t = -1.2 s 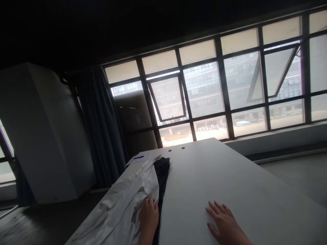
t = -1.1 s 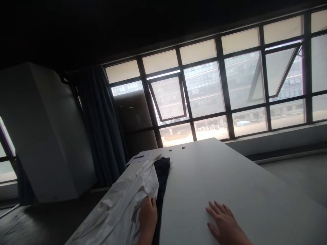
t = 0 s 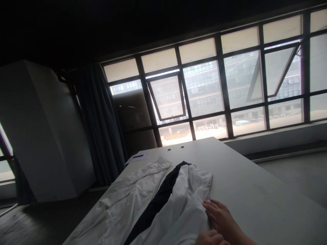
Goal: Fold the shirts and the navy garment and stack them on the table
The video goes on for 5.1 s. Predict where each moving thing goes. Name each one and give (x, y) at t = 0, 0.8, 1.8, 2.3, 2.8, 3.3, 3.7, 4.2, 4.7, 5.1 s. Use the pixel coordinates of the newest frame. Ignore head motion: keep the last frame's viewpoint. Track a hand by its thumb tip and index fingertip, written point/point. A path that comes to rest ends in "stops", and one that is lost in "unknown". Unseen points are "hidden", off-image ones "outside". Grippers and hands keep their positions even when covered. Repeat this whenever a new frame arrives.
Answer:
white long-sleeved shirt: (181, 208) (212, 209) (209, 208) (211, 206) (210, 207) (210, 207) (210, 208) (212, 208) (214, 215) (187, 208)
navy garment: (159, 197) (166, 191) (133, 212) (127, 211) (125, 210) (124, 209) (120, 213) (130, 210) stops
left hand: outside/(229, 241) (168, 204)/(163, 190) (129, 200)/(125, 191) (142, 198)/(140, 196) (152, 206)/(151, 194) (149, 232)/(145, 221) (150, 232)/(148, 223) unknown
right hand: (211, 215)/(203, 205) (251, 192)/(249, 189) (234, 193)/(233, 192) (234, 193)/(233, 191) (233, 193)/(232, 189) (233, 193)/(231, 189) (231, 193)/(229, 190) (231, 195)/(227, 193) (244, 197)/(245, 203) (232, 211)/(233, 216)

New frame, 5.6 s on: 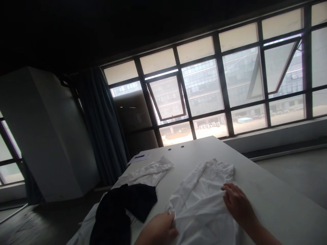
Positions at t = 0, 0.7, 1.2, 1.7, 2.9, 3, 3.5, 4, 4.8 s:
white long-sleeved shirt: (203, 203) (199, 203) (212, 201) (212, 194) (208, 189) (208, 190) (212, 196) (211, 197) (208, 196)
left hand: (177, 235)/(176, 223) (193, 209)/(190, 194) (193, 217)/(190, 213) (188, 216)/(186, 206) (187, 215)/(186, 214) (191, 218)/(188, 220) (190, 219)/(185, 201) (192, 221)/(197, 224) (185, 214)/(190, 208)
right hand: (224, 194)/(220, 191) outside/(198, 234) (220, 188)/(215, 185) (211, 191)/(209, 184) (217, 188)/(223, 190) (215, 191)/(221, 193) (215, 194)/(215, 189) (217, 189)/(216, 182) (220, 199)/(209, 193)

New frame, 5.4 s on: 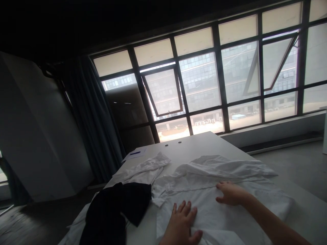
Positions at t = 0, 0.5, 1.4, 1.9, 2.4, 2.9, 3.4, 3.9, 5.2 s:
white long-sleeved shirt: (215, 196) (218, 207) (218, 206) (215, 208) (218, 209) (217, 207) (215, 206) (215, 206) (215, 209)
left hand: (203, 238)/(198, 210) (199, 232)/(199, 215) (189, 217)/(186, 214) (176, 204)/(177, 201) (184, 216)/(182, 214) (187, 216)/(184, 204) (168, 195)/(171, 198) (173, 207)/(168, 192) (170, 194)/(171, 194)
right hand: (218, 199)/(216, 190) (220, 198)/(219, 190) (216, 174)/(212, 167) (225, 181)/(222, 181) unknown

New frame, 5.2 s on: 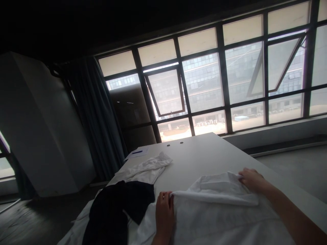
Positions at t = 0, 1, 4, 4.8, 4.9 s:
white long-sleeved shirt: (217, 211) (212, 206) (216, 199) (218, 196) (219, 196)
left hand: (172, 194)/(173, 195) (167, 196)/(167, 193) (194, 228)/(182, 202) (183, 223)/(185, 203) (183, 224)/(184, 203)
right hand: (240, 180)/(242, 180) (200, 147)/(197, 144) (246, 207)/(249, 198) unknown

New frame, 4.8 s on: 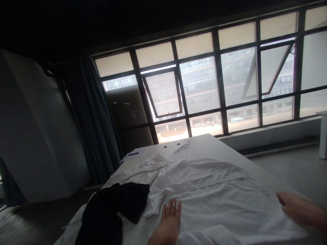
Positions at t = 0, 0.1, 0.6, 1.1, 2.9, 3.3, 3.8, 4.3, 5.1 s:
white long-sleeved shirt: (212, 196) (212, 196) (209, 191) (205, 182) (205, 185) (206, 186) (206, 188) (207, 201) (207, 202)
left hand: (177, 223)/(179, 204) (178, 225)/(179, 204) (186, 231)/(176, 206) (182, 202)/(176, 190) outside/(190, 214) (198, 232)/(192, 203) (181, 218)/(173, 200) (157, 215)/(158, 215) (159, 207)/(156, 198)

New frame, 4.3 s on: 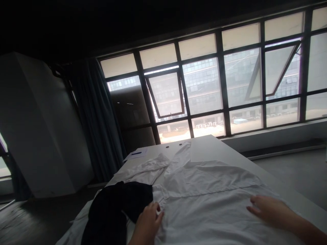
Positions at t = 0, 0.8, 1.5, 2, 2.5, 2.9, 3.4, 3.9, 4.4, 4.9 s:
white long-sleeved shirt: (211, 201) (211, 202) (211, 202) (214, 212) (213, 212) (212, 211) (213, 209) (212, 209) (211, 205) (210, 205)
left hand: (162, 213)/(162, 213) (163, 205)/(160, 196) (160, 210)/(166, 199) (162, 202)/(160, 205) (160, 185)/(161, 190) (163, 196)/(158, 193) (180, 210)/(174, 195) (181, 210)/(173, 194) (184, 207)/(181, 195) (173, 225)/(169, 208)
right hand: (248, 205)/(250, 203) (256, 180)/(259, 181) (237, 190)/(233, 181) (252, 193)/(259, 200) (249, 185)/(252, 187) (247, 175)/(248, 180) (252, 172)/(249, 170) (238, 186)/(236, 181) (220, 192)/(217, 183) (238, 195)/(236, 185)

